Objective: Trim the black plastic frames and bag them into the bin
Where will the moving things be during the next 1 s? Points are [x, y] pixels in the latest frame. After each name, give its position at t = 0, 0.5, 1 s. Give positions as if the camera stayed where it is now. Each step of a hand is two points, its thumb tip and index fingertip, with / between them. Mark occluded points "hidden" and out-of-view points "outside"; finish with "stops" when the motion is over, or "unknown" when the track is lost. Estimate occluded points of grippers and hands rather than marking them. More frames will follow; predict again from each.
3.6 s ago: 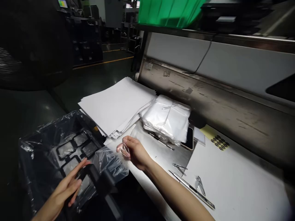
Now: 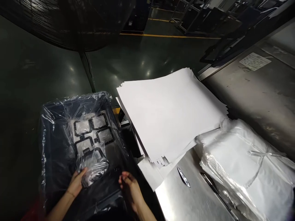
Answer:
black plastic frame: [94, 168] [112, 158] [110, 159]
clear plastic bag: [94, 166] [112, 158] [110, 159]
left hand: [89, 167]/[90, 166] [110, 154]/[110, 154] [110, 154]/[109, 153]

